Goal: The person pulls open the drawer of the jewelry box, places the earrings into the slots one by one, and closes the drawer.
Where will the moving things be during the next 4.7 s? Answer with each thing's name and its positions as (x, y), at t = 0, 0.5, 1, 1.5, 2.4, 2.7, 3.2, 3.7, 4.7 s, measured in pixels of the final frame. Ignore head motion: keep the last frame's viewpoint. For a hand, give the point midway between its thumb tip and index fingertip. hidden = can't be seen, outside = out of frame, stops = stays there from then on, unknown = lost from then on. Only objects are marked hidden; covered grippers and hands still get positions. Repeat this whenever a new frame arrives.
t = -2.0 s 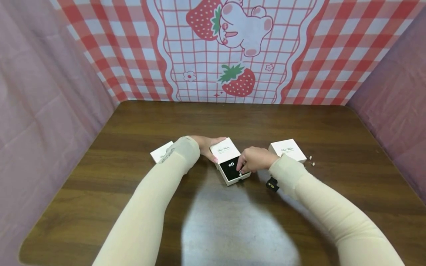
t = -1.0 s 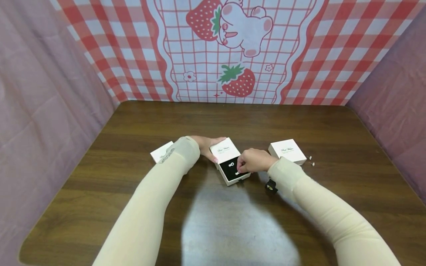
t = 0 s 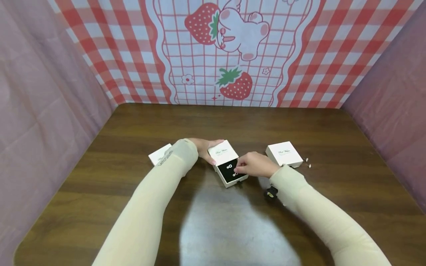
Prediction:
silver ring-shaped earring: (235, 174) (230, 167) stops
right hand: (241, 172) (252, 184) (245, 188) (243, 186) (239, 186) (238, 187) (237, 186) (236, 182) (237, 177)

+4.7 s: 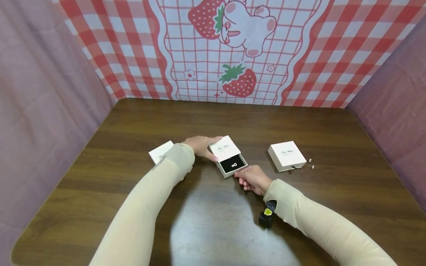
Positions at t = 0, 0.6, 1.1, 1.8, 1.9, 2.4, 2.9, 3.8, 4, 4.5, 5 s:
left hand: (225, 148) (225, 147) (225, 147) (225, 147) (225, 147) (225, 147) (224, 148) (256, 146) (267, 148) (288, 150) (290, 150)
right hand: (239, 177) (237, 175) (236, 170) (234, 164) (233, 163) (233, 163) (233, 165) (278, 165) (289, 168) (307, 170) (305, 170)

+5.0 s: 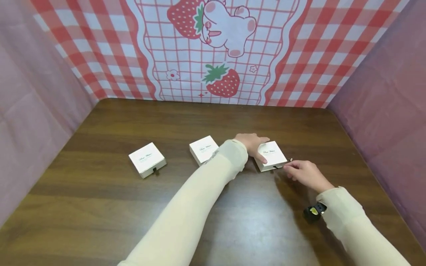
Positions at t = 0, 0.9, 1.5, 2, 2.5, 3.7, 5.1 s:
white jewelry box with drawer: (270, 156) (271, 156) (271, 156) (271, 156) (271, 157) (274, 159) (277, 163)
right hand: (286, 170) (277, 169) (277, 170) (277, 171) (278, 171) (282, 176) (289, 188)

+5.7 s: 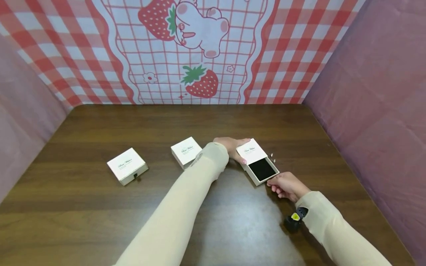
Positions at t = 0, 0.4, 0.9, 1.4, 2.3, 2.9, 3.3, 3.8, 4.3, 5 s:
right hand: (271, 185) (270, 186) (277, 184) (285, 157) (275, 162) (276, 162) (278, 163) (276, 165) (277, 164) (285, 164)

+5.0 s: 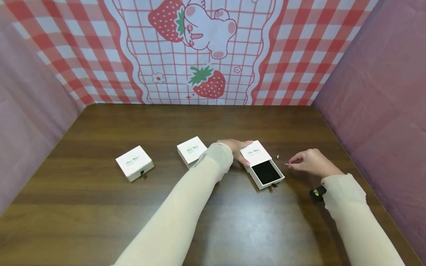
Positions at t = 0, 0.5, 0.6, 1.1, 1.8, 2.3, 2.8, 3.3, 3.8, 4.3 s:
small white stud earring: (288, 164) (286, 167) (285, 166) (280, 168) (272, 169) stops
right hand: (292, 166) (290, 168) (289, 168) (284, 171) (278, 172) (279, 171) (275, 171) stops

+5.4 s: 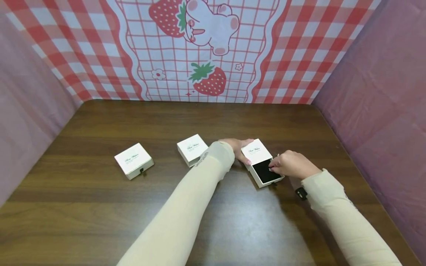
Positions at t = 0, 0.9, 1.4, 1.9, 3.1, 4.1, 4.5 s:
right hand: (274, 170) (273, 166) (287, 148) (280, 156) (278, 158) (283, 159) (282, 159)

